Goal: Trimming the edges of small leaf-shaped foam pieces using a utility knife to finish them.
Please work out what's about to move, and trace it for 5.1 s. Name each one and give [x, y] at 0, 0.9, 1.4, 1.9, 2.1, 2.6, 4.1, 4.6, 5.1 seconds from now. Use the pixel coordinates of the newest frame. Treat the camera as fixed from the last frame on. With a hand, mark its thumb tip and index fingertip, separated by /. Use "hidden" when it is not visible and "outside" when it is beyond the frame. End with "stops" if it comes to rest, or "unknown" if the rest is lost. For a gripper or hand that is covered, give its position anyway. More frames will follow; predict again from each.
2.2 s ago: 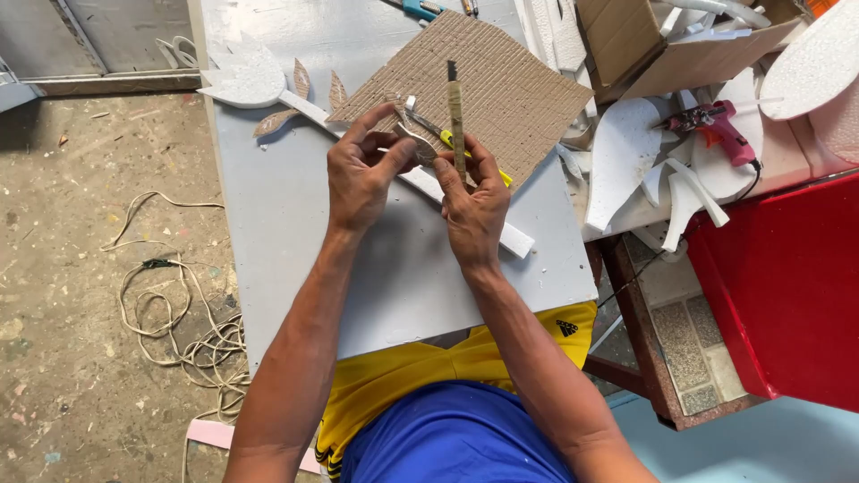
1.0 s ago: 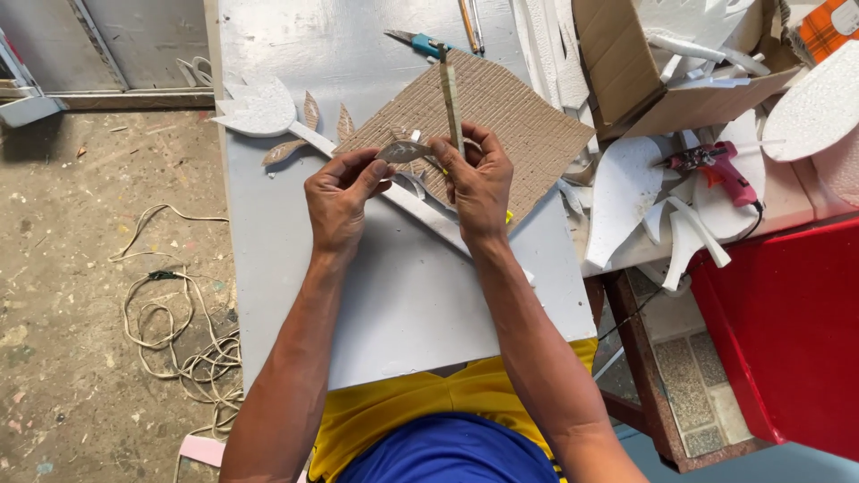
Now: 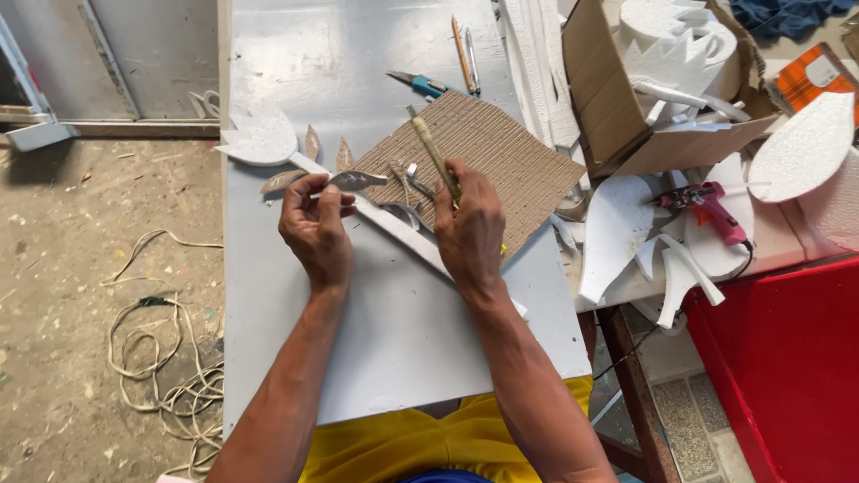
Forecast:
brown textured foam sheet: [476, 164] [476, 164] [476, 164] [463, 164] [447, 148] [444, 148] [441, 252] [470, 250] [482, 269]
yellow utility knife: [458, 217] [458, 217] [458, 217] [458, 217] [458, 217] [458, 217] [543, 195] [517, 196] [487, 197]
tape-wrapped blade tool: [434, 152] [399, 171] [448, 149] [724, 63] [661, 85] [436, 187] hidden hidden hidden
small foam leaf with carved veins: [356, 180] [378, 191] hidden hidden hidden [740, 95] stops
left hand: [331, 188]/[329, 183] [359, 190]/[357, 180] [393, 179]/[373, 148] [385, 180]/[348, 140] [347, 170]/[319, 140] [341, 168]/[332, 154] [316, 153]/[328, 168] [377, 185]/[379, 179] [399, 194]/[394, 191]
right hand: [442, 184]/[446, 164] [398, 202]/[402, 188] [447, 174]/[453, 169] [705, 83]/[720, 76] [632, 124]/[637, 130] [445, 211]/[450, 191] [544, 194]/[543, 188] [508, 217]/[527, 184] [481, 220]/[480, 198]

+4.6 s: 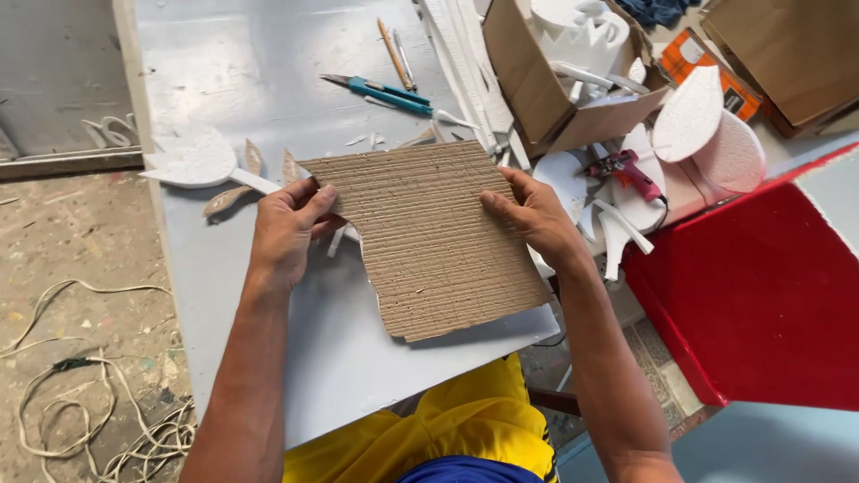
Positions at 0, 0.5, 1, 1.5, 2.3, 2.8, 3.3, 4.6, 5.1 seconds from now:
brown textured foam sheet: [432, 239] [447, 254] [456, 257] [457, 252] [452, 255] [451, 248] [449, 243] [459, 185] [454, 185]
yellow utility knife: [473, 177] [448, 180] [413, 185] [407, 187] [381, 171] [371, 173] [383, 184] [379, 192] [378, 197]
left hand: [335, 184]/[334, 179] [358, 190]/[351, 189] [369, 205]/[360, 199] [367, 195]/[358, 191] [366, 193]/[361, 192] [366, 194]/[360, 187] [366, 192]/[359, 187] [357, 190]/[347, 191] [356, 187]/[347, 186]
right hand: [470, 197]/[479, 165] [446, 202]/[441, 182] [423, 201]/[408, 186] [413, 201]/[402, 174] [395, 189]/[381, 172] [388, 194]/[374, 179] [405, 205]/[395, 197] [398, 216]/[388, 202] [386, 219]/[387, 210]

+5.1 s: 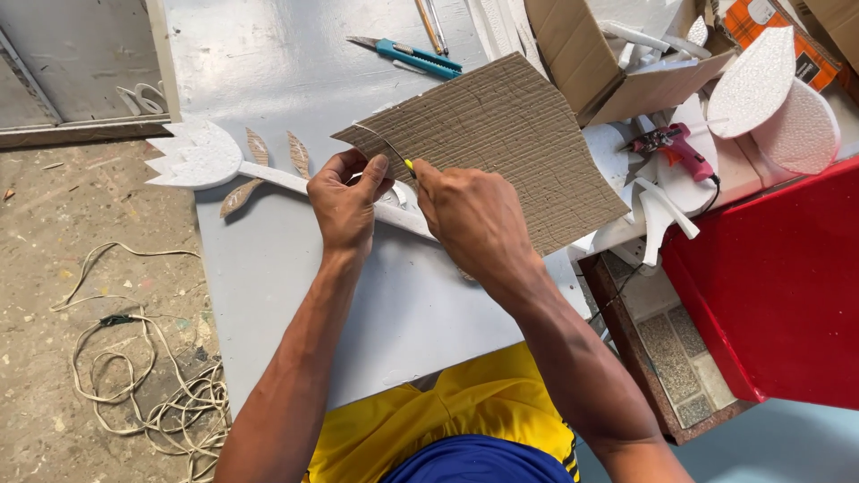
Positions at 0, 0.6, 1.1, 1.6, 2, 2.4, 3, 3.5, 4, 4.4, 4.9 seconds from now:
brown textured foam sheet: [490, 154] [488, 153] [485, 146] [488, 144] [491, 161] [541, 182] stops
yellow utility knife: [409, 165] [412, 174] [408, 177] [410, 189] [438, 197] [474, 183] [404, 163] [402, 152] [414, 145] [426, 142] [417, 157]
small brown leaf-shaped foam piece: hidden [369, 144] [365, 145] [364, 144] [352, 138] [349, 150] [350, 141] [346, 141] [392, 173] [389, 162] [389, 159]
left hand: [386, 154]/[376, 153] [388, 153]/[377, 154] [386, 150]/[375, 152] [383, 151]/[372, 153] [367, 144]/[325, 128] [354, 143]/[328, 134] [349, 141]/[336, 126] [347, 138]/[327, 120] [390, 158]/[386, 143] [380, 158]/[374, 146] [382, 153]/[373, 143]
right hand: [417, 188]/[418, 179] [418, 195]/[416, 184] [412, 199]/[412, 187] [419, 212]/[418, 199] [449, 220]/[445, 202] [488, 200]/[475, 190] [411, 187]/[408, 157] [408, 168]/[404, 151] [409, 156]/[404, 156] [433, 161]/[427, 137] [426, 183]/[417, 150]

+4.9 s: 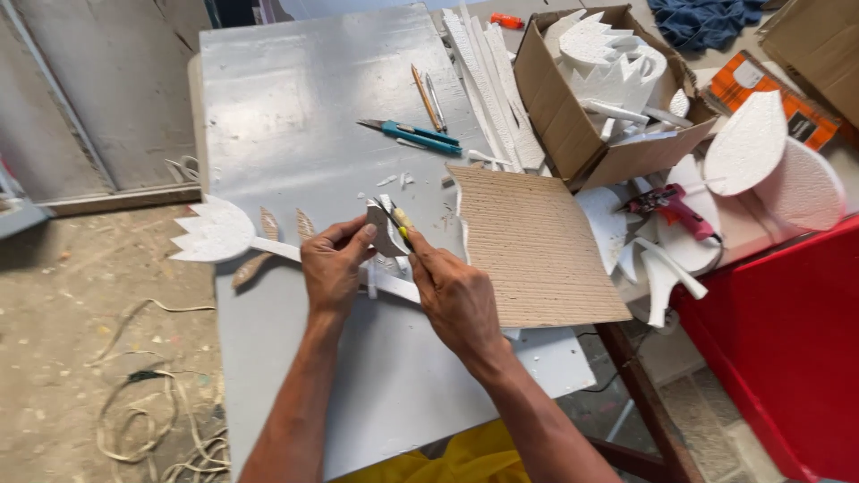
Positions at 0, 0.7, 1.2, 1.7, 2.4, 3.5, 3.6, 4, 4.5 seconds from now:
yellow utility knife: [404, 233] [397, 234] [391, 235] [387, 236] [388, 240] [382, 251] [381, 258] stops
small brown leaf-shaped foam piece: [385, 231] [381, 227] [375, 227] [374, 229] [375, 232] [363, 226] [361, 223] [357, 222] [354, 220]
left hand: [378, 227]/[371, 217] [381, 221]/[372, 212] [370, 220]/[364, 211] [366, 221]/[359, 211] [366, 221]/[359, 211] [355, 219]/[348, 210] stops
right hand: [413, 257]/[404, 227] [405, 256]/[397, 231] [399, 253]/[389, 230] [396, 251]/[387, 231] [397, 259]/[391, 243] [387, 270]/[384, 250] [389, 275]/[385, 258] [387, 284]/[384, 263] [386, 282]/[383, 262]

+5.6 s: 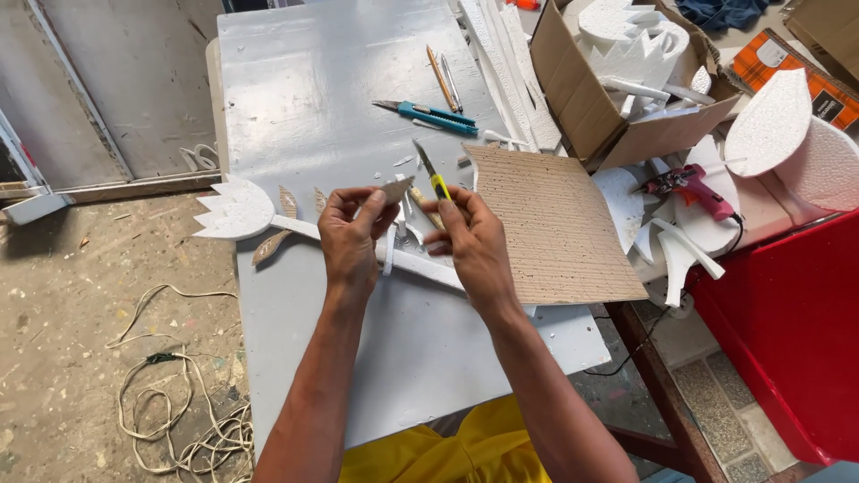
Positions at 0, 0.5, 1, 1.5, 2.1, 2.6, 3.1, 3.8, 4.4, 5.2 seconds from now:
yellow utility knife: [440, 188] [424, 190] [409, 202] [404, 200] [407, 211] [406, 213] [407, 213] [401, 215] [407, 174] [384, 209]
small brown leaf-shaped foam piece: [395, 192] [387, 210] [389, 211] [389, 210] [388, 215] [385, 214] [385, 211] [381, 204] [358, 199] [351, 191]
left hand: [380, 191]/[373, 191] [391, 207]/[389, 196] [394, 209]/[389, 200] [398, 207]/[389, 197] [394, 209]/[388, 198] [389, 207]/[383, 196] [385, 203]/[381, 193] [381, 201]/[377, 190] [356, 196]/[344, 175] [350, 187]/[338, 175]
right hand: [442, 202]/[437, 191] [429, 203]/[426, 188] [417, 221]/[412, 197] [411, 218]/[408, 193] [418, 228]/[412, 208] [416, 228]/[411, 212] [417, 227]/[412, 213] [410, 230]/[407, 218] [411, 181]/[404, 177] [390, 223]/[388, 198]

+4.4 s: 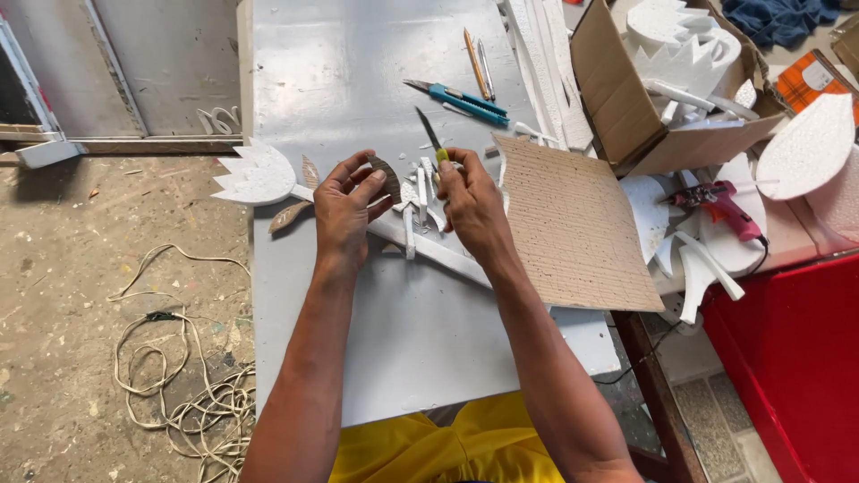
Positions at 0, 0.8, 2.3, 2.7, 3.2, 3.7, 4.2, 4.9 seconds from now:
yellow utility knife: [442, 157] [419, 184] [398, 213] [407, 217] [467, 197] [462, 166] [477, 183] [477, 183]
tape-wrapped blade tool: [452, 188] [452, 188] [452, 188] [452, 188] [452, 188] [452, 188] [423, 168] [409, 169]
small brown leaf-shaped foam piece: [385, 177] [379, 168] [373, 170] [378, 173] [374, 168] [368, 166] [385, 169] [398, 178]
left hand: [384, 174]/[374, 151] [378, 165]/[367, 151] [371, 165]/[362, 152] [378, 168]/[368, 155] [370, 165]/[345, 144] [368, 161]/[351, 146] [386, 164]/[378, 156] [393, 173]/[389, 168]
right hand: [444, 165]/[435, 161] [418, 205]/[418, 180] [409, 226]/[408, 210] [417, 233]/[416, 216] [473, 213]/[472, 199] [455, 205]/[459, 197] [418, 179]/[417, 166] [424, 182]/[415, 167]

